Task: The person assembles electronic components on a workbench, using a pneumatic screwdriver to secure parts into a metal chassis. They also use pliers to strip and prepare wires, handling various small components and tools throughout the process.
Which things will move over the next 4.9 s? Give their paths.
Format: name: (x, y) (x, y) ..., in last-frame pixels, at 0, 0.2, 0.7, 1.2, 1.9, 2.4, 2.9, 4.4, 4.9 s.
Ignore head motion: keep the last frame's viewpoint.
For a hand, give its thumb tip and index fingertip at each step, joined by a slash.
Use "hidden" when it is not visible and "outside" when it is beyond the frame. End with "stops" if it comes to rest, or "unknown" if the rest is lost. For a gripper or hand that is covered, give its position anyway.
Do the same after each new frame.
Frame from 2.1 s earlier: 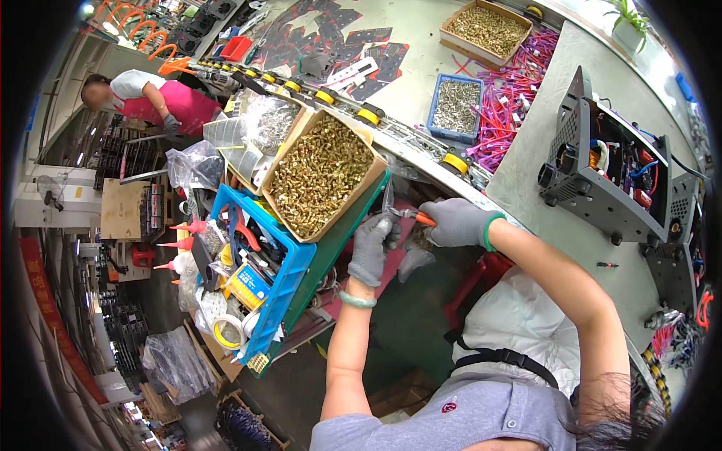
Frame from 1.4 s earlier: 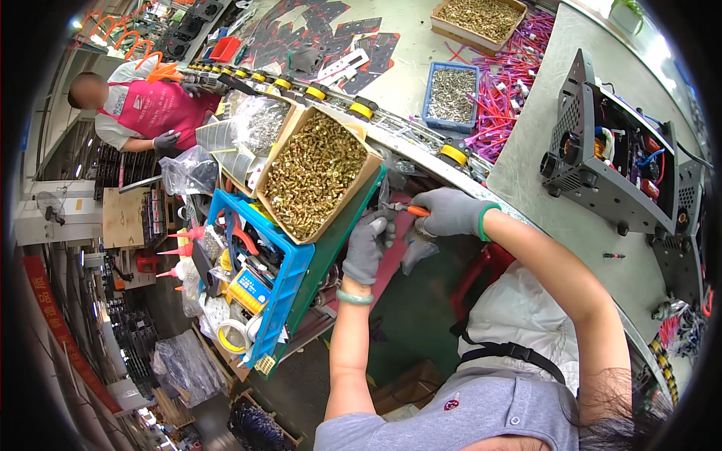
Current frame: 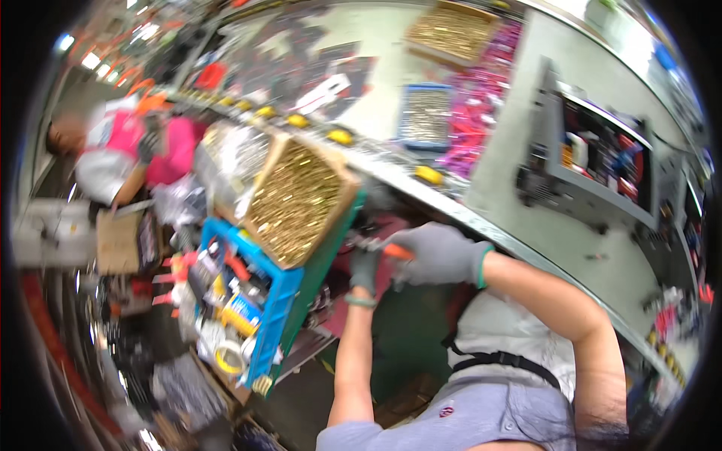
orange-handled cutting pliers: (389, 249) (459, 299) (641, 290) (634, 291) stops
black and red screwdriver bit: (597, 257) (597, 257) (597, 257) (608, 286) (611, 301) (601, 304) (603, 297) (619, 300) hidden
left hand: (387, 242)/(385, 241) (415, 253)/(418, 262) (481, 237)/(482, 234) (590, 254)/(591, 256) (599, 298)/(594, 298) (594, 298)/(591, 296) (594, 296)/(597, 292) (619, 285)/(620, 290) (632, 293)/(629, 293)
right hand: (406, 270)/(402, 252) (471, 311)/(463, 285) (602, 285)/(613, 270) (614, 291)/(611, 272) (624, 299)/(626, 286) (610, 297)/(613, 287) (598, 309)/(608, 304) (616, 306)/(617, 296) (629, 308)/(623, 304)

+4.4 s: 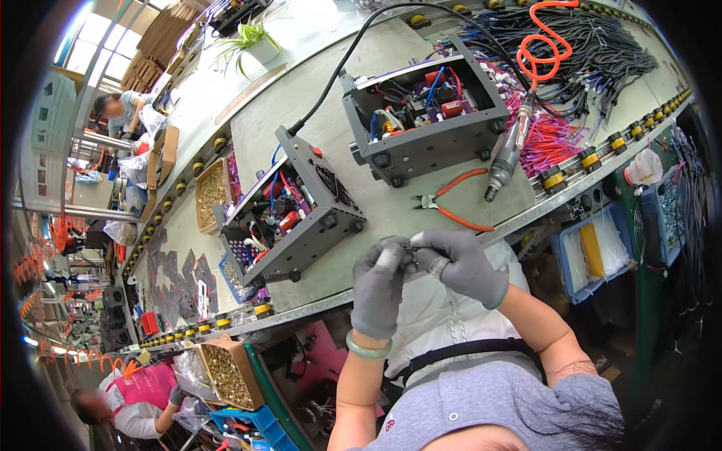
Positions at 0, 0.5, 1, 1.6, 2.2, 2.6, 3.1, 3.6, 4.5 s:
silver pneumatic screwdriver: (511, 149) (511, 149) (507, 145) (534, 191) (518, 189) (424, 218) (439, 195) (392, 260) (447, 270)
left hand: (392, 246)/(406, 241) (425, 222)/(429, 222) (485, 198)/(473, 183) (480, 217)/(471, 197) (466, 195)/(464, 192) (367, 244)/(376, 241) (397, 224)/(389, 211) (351, 238)/(398, 210) (461, 264)/(463, 250)
right hand: (420, 253)/(413, 246) (440, 232)/(435, 234) (518, 210)/(511, 210) (540, 214)/(533, 221) (561, 218)/(551, 222) (558, 150)/(549, 149) (486, 213)/(479, 228) (542, 208)/(537, 217) (476, 249)/(476, 238)

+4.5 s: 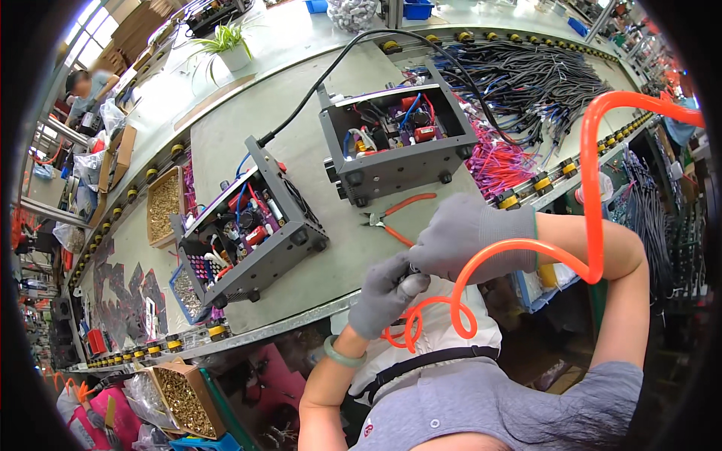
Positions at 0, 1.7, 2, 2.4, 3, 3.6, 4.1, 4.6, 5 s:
black and red screwdriver bit: hidden (431, 312) (425, 275) (411, 201) hidden hidden (592, 198) hidden hidden
silver pneumatic screwdriver: (411, 288) (415, 323) (414, 295) (519, 218) (637, 193) (626, 208) (644, 206) (582, 219) (583, 220)
left hand: (427, 280)/(427, 267) (427, 324)/(424, 312) (425, 295)/(424, 286) (487, 221)/(479, 186) (414, 225)/(428, 226) (409, 230)/(419, 236) (395, 236)/(405, 238) (383, 245)/(398, 249) (417, 251)/(430, 251)
right hand: (443, 264)/(443, 254) (441, 316)/(455, 301) (435, 283)/(438, 264) (500, 240)/(512, 154) (621, 187)/(627, 180) (611, 192)/(618, 190) (636, 191)/(640, 178) (579, 220)/(592, 207) (574, 222)/(584, 210)

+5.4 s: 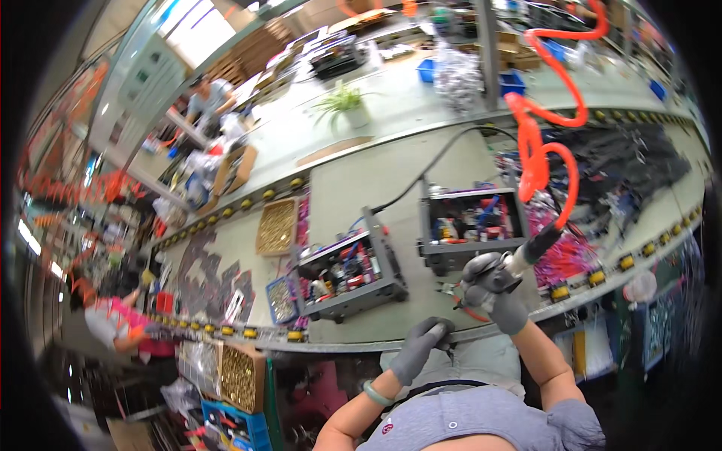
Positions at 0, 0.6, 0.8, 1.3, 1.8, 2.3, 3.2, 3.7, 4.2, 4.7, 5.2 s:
black and red screwdriver bit: hidden hidden hidden hidden hidden (432, 291) (488, 264) (458, 275) (424, 288) (416, 303) (418, 303)
silver pneumatic screwdriver: (505, 272) (449, 304) (452, 302) (447, 311) (413, 321) (456, 219) (511, 208) (543, 248) (471, 314) (461, 334) (462, 339)
gray metal chassis with circuit boards: (347, 274) (347, 274) (347, 274) (347, 274) (347, 274) (349, 270) (343, 232) (363, 227) (371, 231) stops
gray metal chassis with circuit boards: (474, 225) (474, 225) (474, 225) (474, 225) (474, 225) (474, 225) (455, 182) (481, 193) stops
left hand: (440, 326)/(449, 327) (272, 326)/(273, 323) (293, 308)/(289, 299) (295, 302)/(288, 295) (283, 296)/(277, 289) (311, 278)/(308, 257) (393, 305)/(371, 289) (379, 278)/(353, 268) (301, 302)/(299, 299) (284, 297)/(285, 296) (309, 296)/(313, 298)
right hand: (467, 290)/(475, 270) (429, 318)/(423, 303) (431, 317)/(425, 300) (426, 322)/(422, 306) (410, 332)/(402, 308) (437, 224)/(436, 218) (514, 203)/(503, 199) (516, 235)/(516, 219) (457, 325)/(448, 290) (460, 328)/(453, 328) (454, 338)/(449, 331)

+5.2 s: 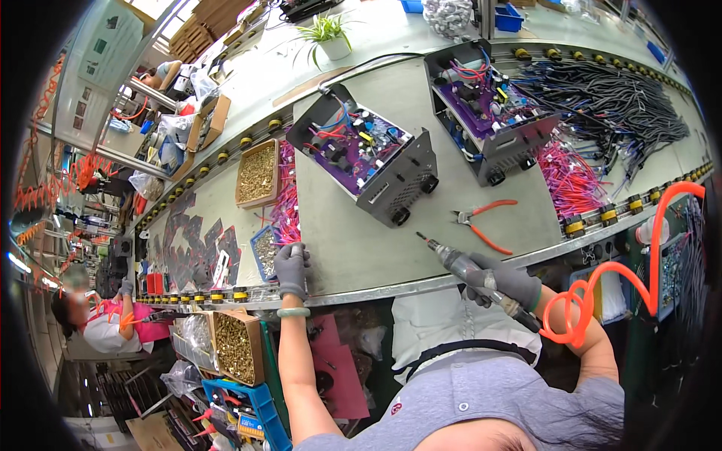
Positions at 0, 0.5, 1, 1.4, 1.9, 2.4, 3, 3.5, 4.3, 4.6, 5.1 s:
black and red screwdriver bit: (425, 239) (451, 233) (451, 234) (445, 244) (430, 260) (406, 266) (401, 269) (397, 263) (396, 266) (396, 261) (401, 234)
silver pneumatic screwdriver: (478, 278) (493, 278) (495, 279) (490, 286) (481, 300) (467, 304) (463, 304) (457, 304) (459, 305) (456, 302) (456, 285)
left hand: (300, 244)/(304, 246) (417, 254)/(413, 247) (268, 248)/(270, 251) (275, 246)/(277, 243) (412, 247)/(417, 237) (381, 254)/(390, 248) (381, 249)/(392, 259) (374, 241)/(389, 251) (375, 242)/(387, 252) (375, 239)/(388, 248) (345, 207)/(369, 207)
right hand: (471, 278)/(462, 271) (490, 288)/(481, 267) (491, 290)/(481, 262) (486, 298)/(481, 267) (484, 326)/(473, 277) (476, 330)/(455, 280) (471, 333)/(451, 282) (460, 329)/(445, 281) (461, 326)/(439, 285) (454, 329)/(440, 273) (451, 306)/(443, 251)

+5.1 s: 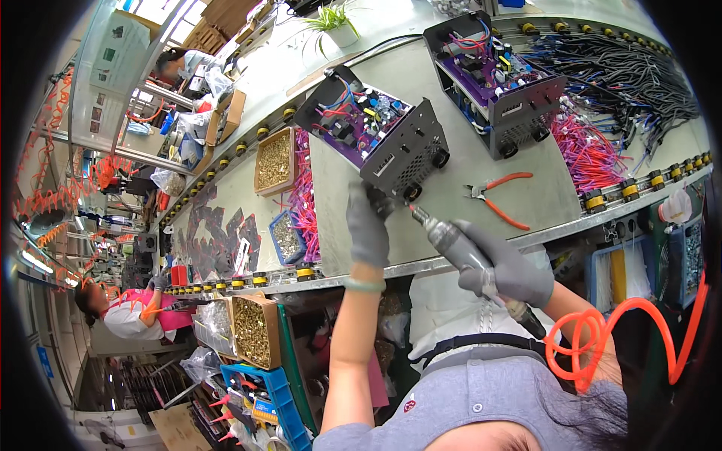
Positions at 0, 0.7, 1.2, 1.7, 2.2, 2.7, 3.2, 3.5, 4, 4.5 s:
black and red screwdriver bit: (410, 206) (399, 196) (394, 194) (392, 197) (422, 202) (460, 223) (439, 229) (426, 223) (426, 211) (420, 138)
silver pneumatic screwdriver: (468, 259) (460, 250) (457, 245) (450, 252) (485, 260) (511, 273) (494, 275) (486, 269) (483, 255) (475, 196)
gray metal chassis with circuit boards: (372, 133) (373, 134) (373, 132) (373, 135) (361, 131) (351, 120) stops
left hand: (355, 184)/(380, 184) (364, 171)/(375, 158) (367, 174)/(379, 166) (364, 168)/(376, 161) (334, 155)/(346, 143) (376, 209)/(377, 203) (419, 226)/(420, 231) (407, 207)/(418, 220) (411, 192)/(422, 205) (388, 147)/(388, 144)
right hand: (463, 281)/(455, 225) (451, 259)/(439, 226) (447, 253)/(433, 222) (437, 253)/(424, 230) (472, 266)/(456, 235) (505, 280)/(491, 248) (488, 291)/(475, 256) (480, 288)/(464, 250) (477, 280)/(472, 225) (459, 195)/(445, 168)

